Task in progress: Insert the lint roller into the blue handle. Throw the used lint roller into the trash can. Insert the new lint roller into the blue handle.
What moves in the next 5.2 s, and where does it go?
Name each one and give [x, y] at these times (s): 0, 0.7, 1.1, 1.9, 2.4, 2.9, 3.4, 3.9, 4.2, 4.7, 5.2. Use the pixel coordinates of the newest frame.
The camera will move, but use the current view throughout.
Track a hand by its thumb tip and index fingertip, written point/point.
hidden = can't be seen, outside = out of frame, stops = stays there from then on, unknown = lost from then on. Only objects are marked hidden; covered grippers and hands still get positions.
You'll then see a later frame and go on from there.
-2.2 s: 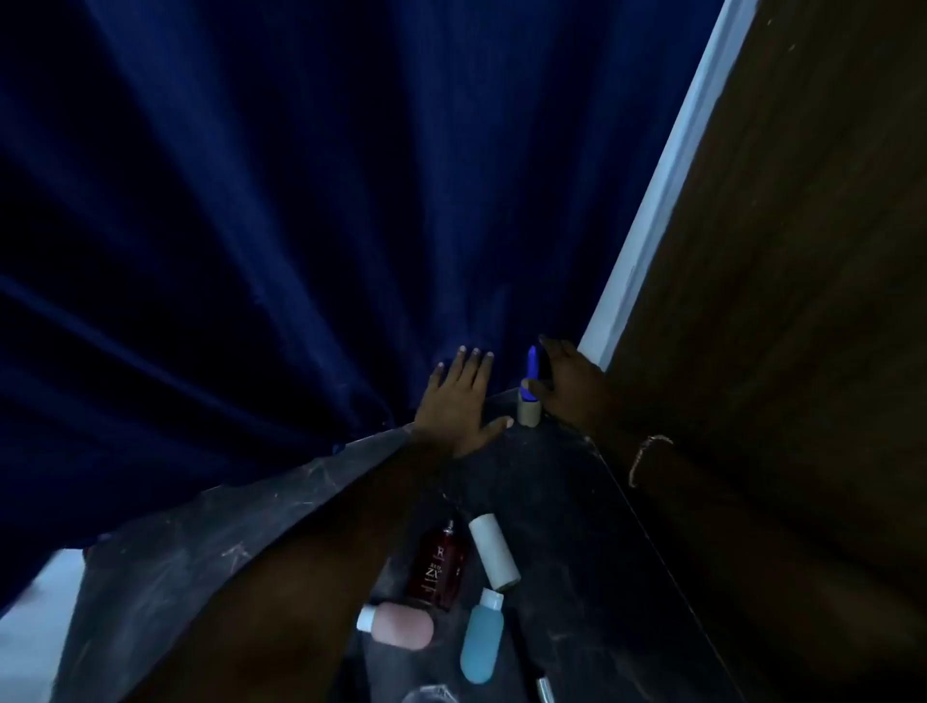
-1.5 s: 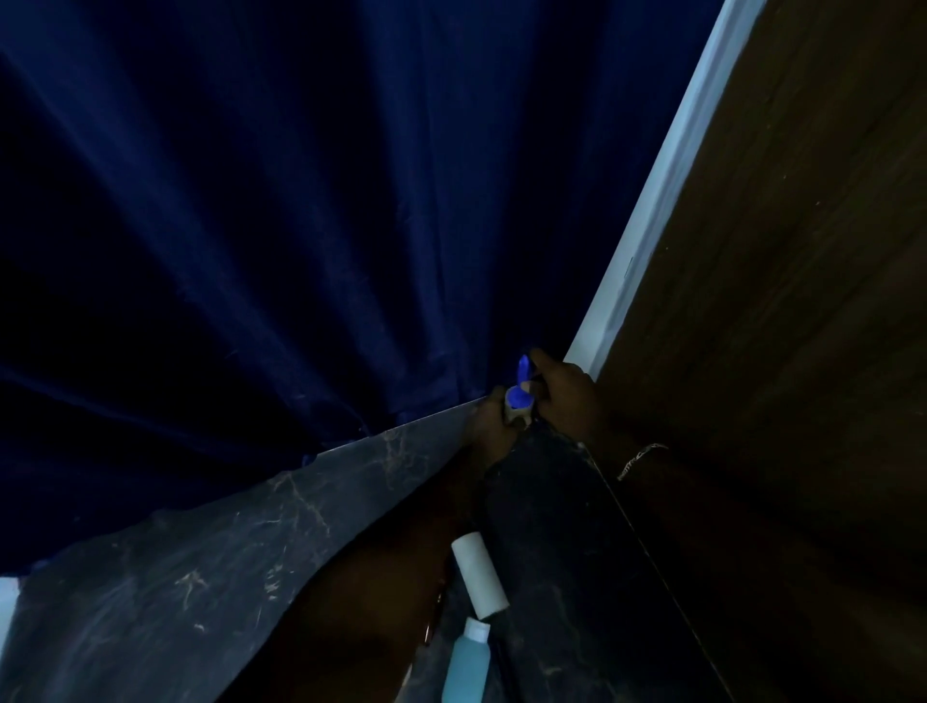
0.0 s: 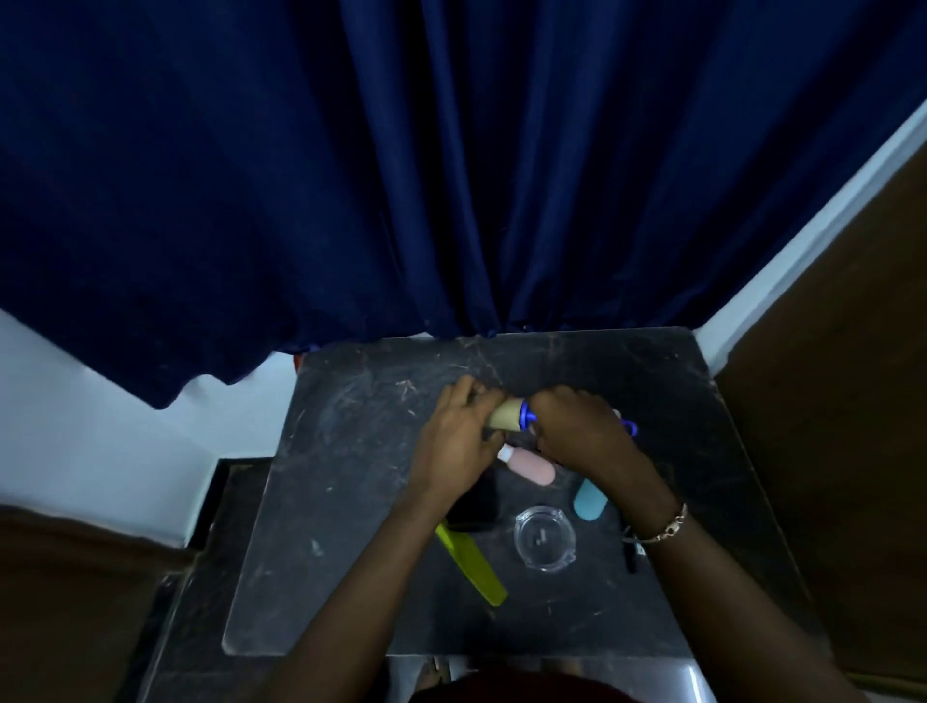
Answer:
blue lint roller handle: [539, 419] [414, 431] [299, 484] [150, 681] [218, 692] [229, 701] outside [196, 623] [293, 554] [501, 510] [658, 504]
used brown cardboard lint roll: [503, 415] [289, 458] [135, 566] outside outside outside outside hidden hidden hidden hidden
left hand: [499, 434]/[506, 394] [319, 473]/[299, 435] [194, 556]/[172, 537] outside outside outside outside [143, 702]/[88, 663] [240, 606]/[206, 549] [438, 550]/[421, 481] [587, 528]/[567, 465]
right hand: [540, 429]/[538, 417] [433, 453]/[437, 463] [304, 497]/[299, 503] [162, 699]/outside outside outside outside [211, 645]/[187, 650] [295, 579]/[288, 573] [494, 544]/[484, 538] [647, 532]/[639, 519]

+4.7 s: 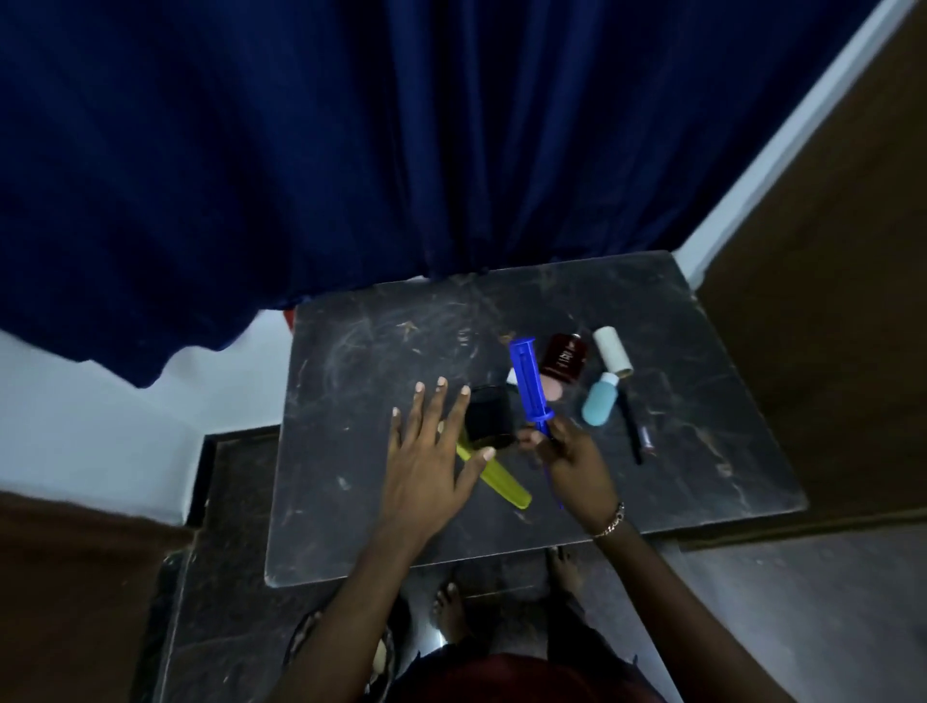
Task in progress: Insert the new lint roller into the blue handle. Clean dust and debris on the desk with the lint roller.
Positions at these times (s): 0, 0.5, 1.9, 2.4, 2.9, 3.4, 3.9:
blue lint roller handle: [536, 406] [672, 387] [733, 363] [708, 350] [708, 361] [683, 353] [709, 280]
new white lint roll: [613, 352] [613, 352] [661, 335] [627, 326] [668, 352] [653, 329] [699, 257]
left hand: [486, 444]/[460, 388] [614, 414]/[587, 364] [656, 341]/[668, 319] [623, 340]/[646, 304] [657, 358]/[688, 328] [647, 343]/[660, 291] [609, 338]/[593, 287]
right hand: [532, 437]/[523, 433] [665, 412]/[656, 403] [735, 387]/[726, 380] [728, 365]/[713, 363] [706, 367]/[695, 363] [691, 359]/[685, 366] [714, 292]/[717, 290]

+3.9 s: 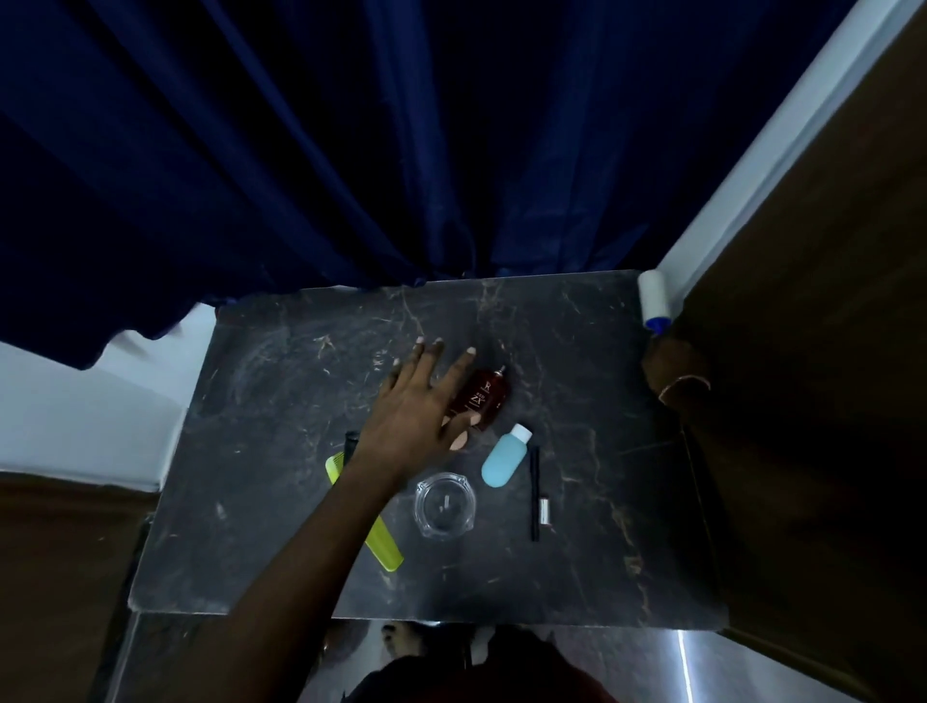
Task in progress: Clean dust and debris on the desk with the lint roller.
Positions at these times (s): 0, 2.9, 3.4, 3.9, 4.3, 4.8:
blue lint roller handle: [658, 328] [531, 348] [566, 330] [601, 312] [513, 344] [601, 305]
new white lint roll: [653, 296] [511, 326] [551, 305] [592, 284] [493, 324] [586, 278]
left hand: [475, 410]/[465, 344] [498, 388]/[469, 328] [498, 383]/[469, 323] [501, 371]/[470, 314] [504, 371]/[475, 312] [495, 368]/[465, 308]
right hand: [658, 345]/[669, 340] [544, 353]/[548, 343] unknown

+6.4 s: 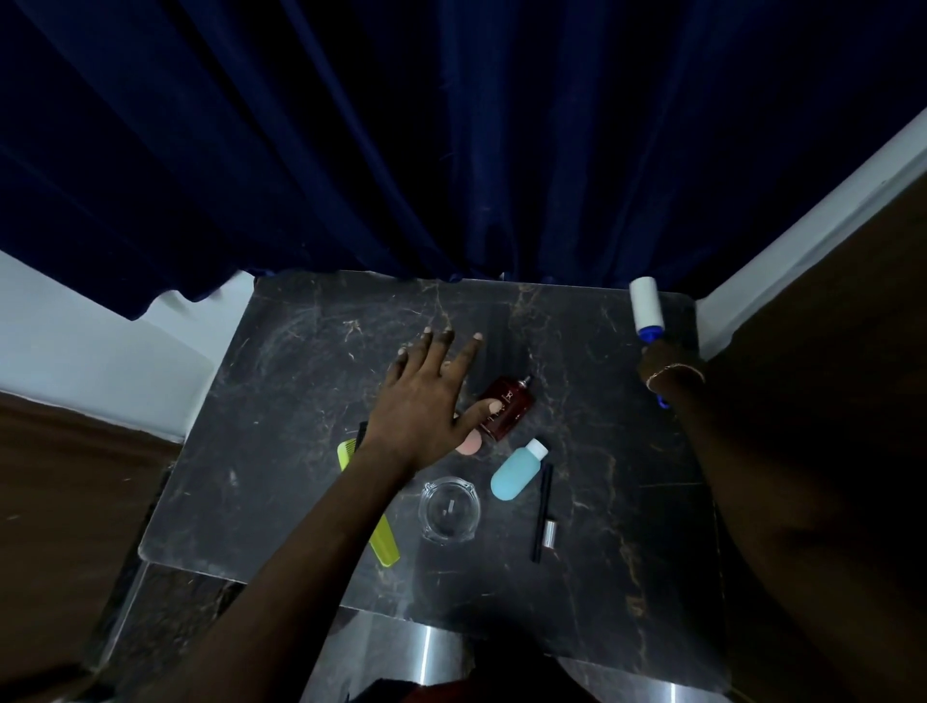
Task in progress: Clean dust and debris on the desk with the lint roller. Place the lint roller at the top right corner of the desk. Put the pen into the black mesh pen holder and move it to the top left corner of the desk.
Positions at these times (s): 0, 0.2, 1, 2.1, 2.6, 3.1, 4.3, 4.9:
blue lint roller handle: [626, 338] [628, 339] [619, 312] [635, 274] [629, 275] stops
new white lint roll: [617, 308] [619, 308] [592, 292] [618, 311] [610, 312] stops
black mesh pen holder: [361, 435] [361, 435] hidden hidden hidden hidden [356, 456] [384, 457]

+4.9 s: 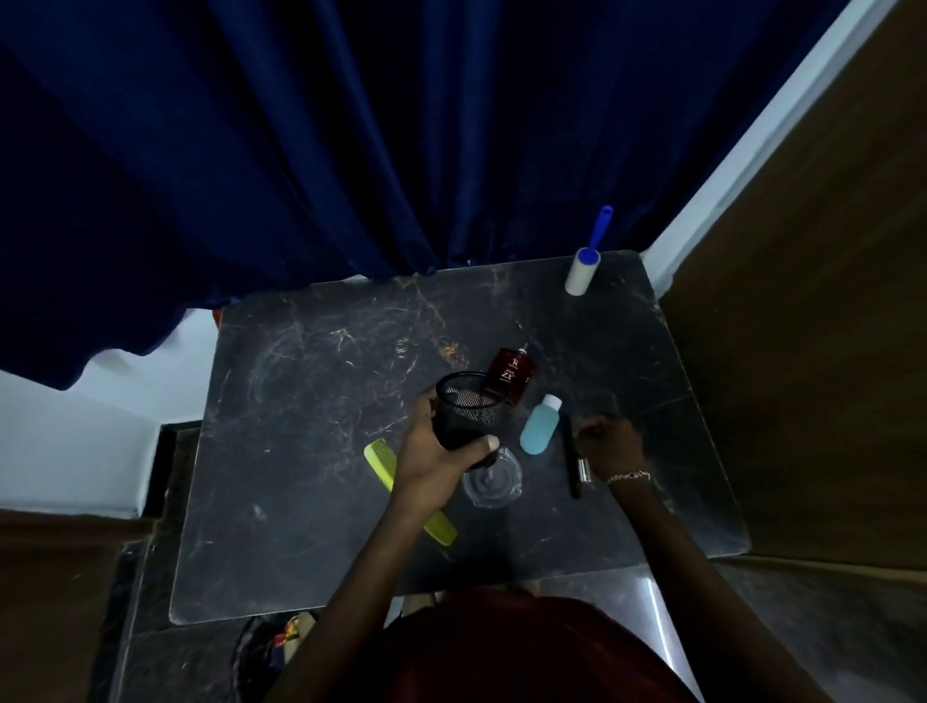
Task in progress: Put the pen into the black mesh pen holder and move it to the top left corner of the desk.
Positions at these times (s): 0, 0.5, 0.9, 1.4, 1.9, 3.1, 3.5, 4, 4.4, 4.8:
black mesh pen holder: [468, 416] [489, 422] [510, 437] [515, 446] [447, 441] [249, 372] [246, 330] [257, 320] stops
dark pen with blue cap: [571, 455] [569, 455] [595, 420] [535, 402] [459, 394] [260, 345] [254, 307] [267, 301] [257, 304] [257, 304]
left hand: [493, 443]/[452, 393] [524, 454]/[474, 399] [549, 470]/[495, 417] [548, 481]/[501, 423] [479, 469]/[428, 416] [243, 396]/[217, 355] [237, 353]/[219, 322] unknown
right hand: [584, 435]/[579, 437] [569, 419]/[573, 428] [601, 405]/[605, 385] [541, 399]/[549, 359] [454, 414]/[453, 369] [264, 394]/[268, 346] [252, 351]/[260, 318] [268, 338]/[277, 306] [288, 364]/[296, 318] [379, 435]/[386, 382]

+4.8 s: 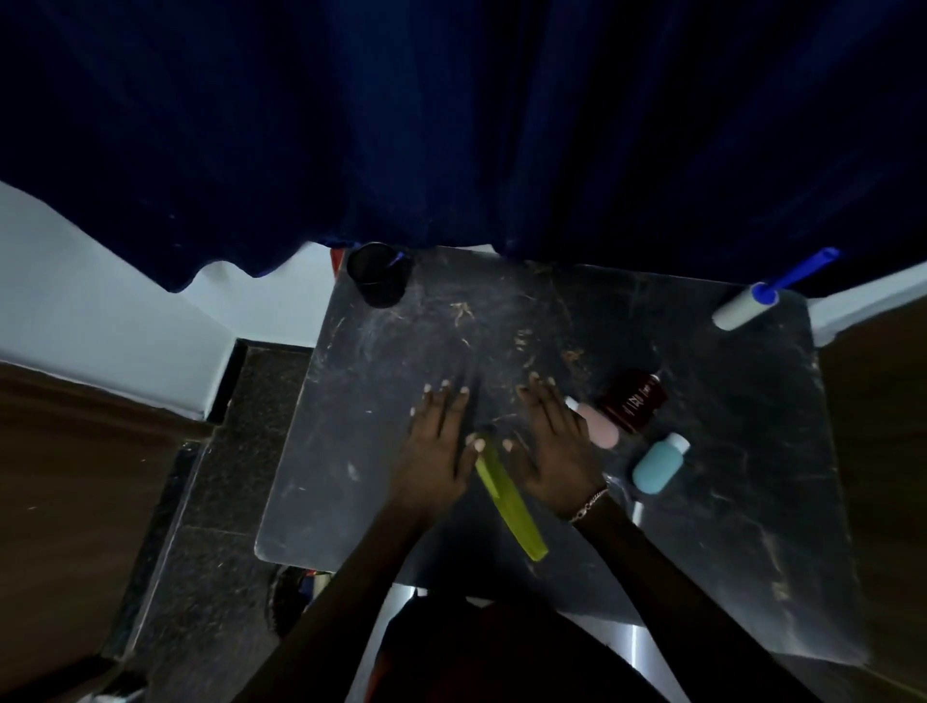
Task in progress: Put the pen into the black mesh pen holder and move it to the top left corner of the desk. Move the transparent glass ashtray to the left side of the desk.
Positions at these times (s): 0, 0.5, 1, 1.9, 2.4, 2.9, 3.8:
transparent glass ashtray: [614, 497] [594, 502] [583, 495] [414, 395] [357, 351] stops
left hand: [477, 438]/[458, 389] [585, 500]/[567, 471] [571, 499]/[555, 495] [390, 412]/[388, 400] [334, 371]/[337, 351] [334, 363]/[339, 348] [376, 379]/[371, 341]
right hand: [510, 440]/[527, 385] [631, 498]/[625, 477] [625, 493]/[614, 469] [443, 399]/[440, 383] [385, 351]/[375, 343] [386, 348]/[377, 339] [401, 380]/[416, 342]

